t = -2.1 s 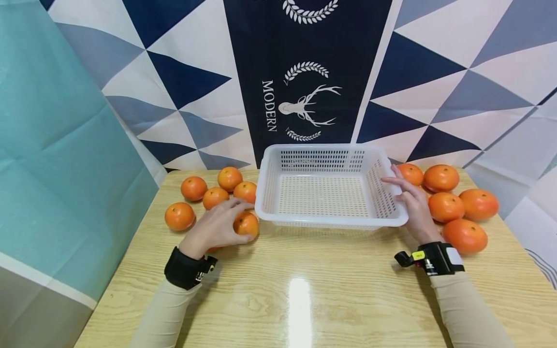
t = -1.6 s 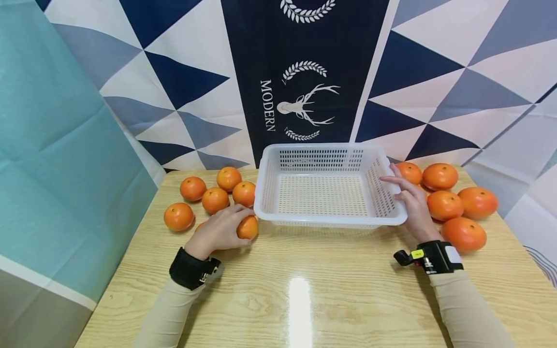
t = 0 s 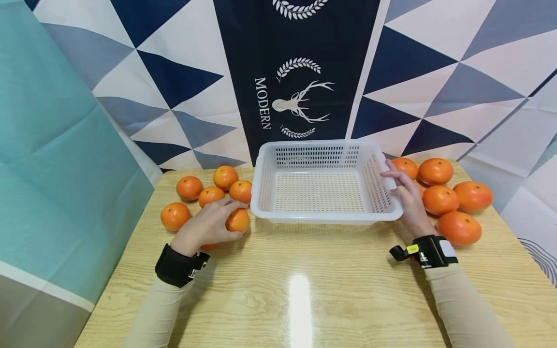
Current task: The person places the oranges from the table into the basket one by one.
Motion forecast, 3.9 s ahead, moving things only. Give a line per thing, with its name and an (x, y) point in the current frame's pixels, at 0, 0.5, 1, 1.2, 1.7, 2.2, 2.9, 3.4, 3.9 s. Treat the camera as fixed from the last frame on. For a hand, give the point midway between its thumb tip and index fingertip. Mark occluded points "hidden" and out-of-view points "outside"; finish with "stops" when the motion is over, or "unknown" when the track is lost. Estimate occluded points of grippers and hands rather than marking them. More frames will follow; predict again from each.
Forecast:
orange: (237, 220) (228, 197) (257, 176) (274, 165) (303, 154) (315, 150) (349, 154) (356, 159) (357, 168)
left hand: (253, 221) (244, 197) (274, 175) (290, 167) (319, 155) (329, 151) (364, 154) (369, 158) (370, 168)

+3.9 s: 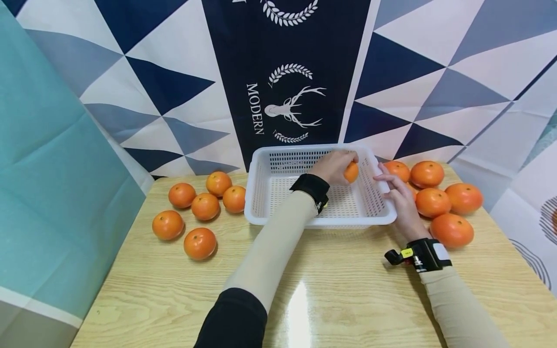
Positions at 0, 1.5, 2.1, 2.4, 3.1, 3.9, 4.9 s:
left hand: (363, 171) (361, 177) (366, 165) (362, 162) (333, 147) (276, 145) (225, 157)

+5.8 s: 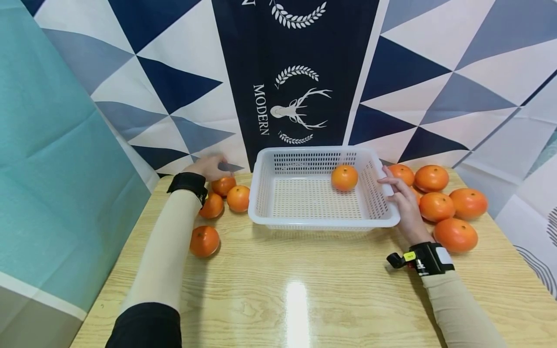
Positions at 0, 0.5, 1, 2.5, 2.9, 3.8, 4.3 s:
orange: (224, 184) (224, 184) (225, 182) (227, 179) (229, 175) (225, 157) (231, 155)
left hand: (238, 171) (240, 176) (239, 180) (241, 179) (244, 174) (241, 155) (247, 152)

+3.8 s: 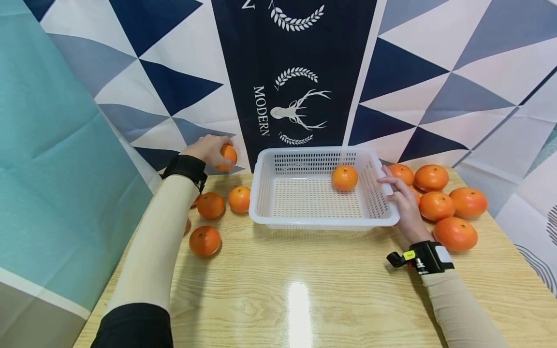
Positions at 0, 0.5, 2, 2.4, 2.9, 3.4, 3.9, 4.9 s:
orange: (226, 158) (232, 156) (278, 159) (282, 160) (293, 161) (299, 163) (311, 162) (313, 173)
left hand: (241, 156) (247, 153) (293, 159) (297, 162) (307, 162) (314, 164) (325, 164) (327, 175)

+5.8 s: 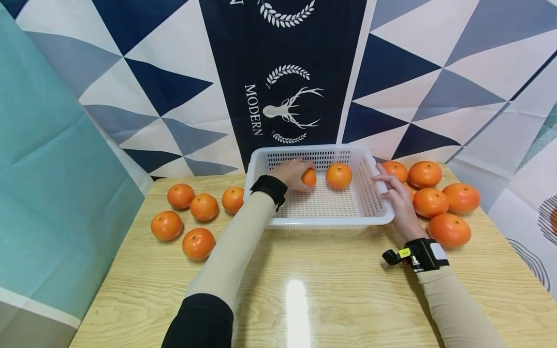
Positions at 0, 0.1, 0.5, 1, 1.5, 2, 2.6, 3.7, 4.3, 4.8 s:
left hand: (322, 181) (322, 180) (323, 180) (321, 178) (319, 172) (317, 165) (320, 165) (293, 167) (274, 164) (249, 167)

